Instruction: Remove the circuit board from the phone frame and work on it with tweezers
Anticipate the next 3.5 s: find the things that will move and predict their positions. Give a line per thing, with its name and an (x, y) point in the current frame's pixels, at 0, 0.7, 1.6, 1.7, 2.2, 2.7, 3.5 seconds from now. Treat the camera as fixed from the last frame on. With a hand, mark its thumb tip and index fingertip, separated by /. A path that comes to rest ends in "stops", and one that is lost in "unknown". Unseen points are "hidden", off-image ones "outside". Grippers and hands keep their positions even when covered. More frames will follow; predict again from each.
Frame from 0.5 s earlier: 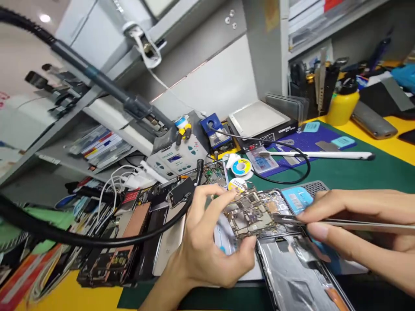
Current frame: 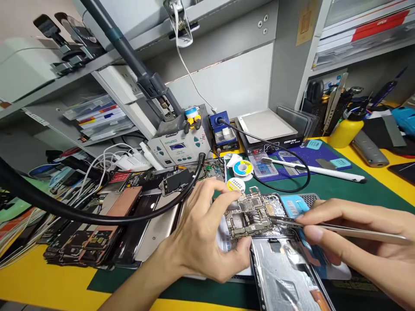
phone circuit board: (248, 214) (252, 211) (254, 209) (254, 209) (253, 207) (251, 204) (248, 200)
metal tweezers: (337, 230) (339, 228) (341, 230) (341, 230) (340, 230) (336, 230) (327, 227)
left hand: (240, 238)/(241, 197) (242, 227)/(240, 183) (243, 227)/(239, 217) (243, 226)/(239, 217) (242, 226)/(238, 218) (241, 221)/(239, 209) (237, 218)/(236, 196)
right hand: (297, 230)/(297, 228) (298, 227)/(298, 233) (298, 228)/(299, 233) (298, 228)/(300, 234) (299, 229)/(300, 236) (298, 227)/(299, 235) (296, 226)/(297, 234)

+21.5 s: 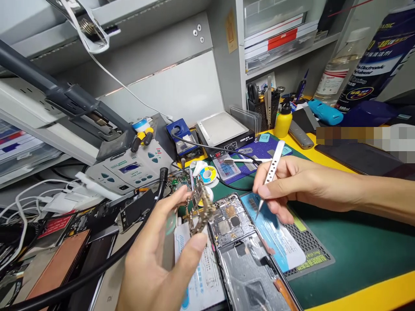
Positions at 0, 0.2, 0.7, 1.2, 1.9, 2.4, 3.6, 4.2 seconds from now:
phone circuit board: (201, 206) (190, 202) (161, 206) (199, 236) stops
metal tweezers: (270, 176) (270, 180) (270, 180) (279, 182) (279, 183) (279, 184) (281, 184) (278, 186)
left hand: (196, 230)/(186, 192) (187, 229)/(184, 192) (145, 222)/(178, 203) (209, 256)/(205, 208) (213, 242)/(200, 208) (213, 239)/(202, 208) (208, 246)/(203, 209) (212, 240)/(203, 208)
right hand: (257, 195)/(263, 198) (256, 201)/(263, 207) (255, 201)/(261, 205) (262, 213)/(264, 209) (259, 217)/(259, 213) (256, 213)/(262, 217) (266, 220)/(277, 225) (264, 218)/(272, 224)

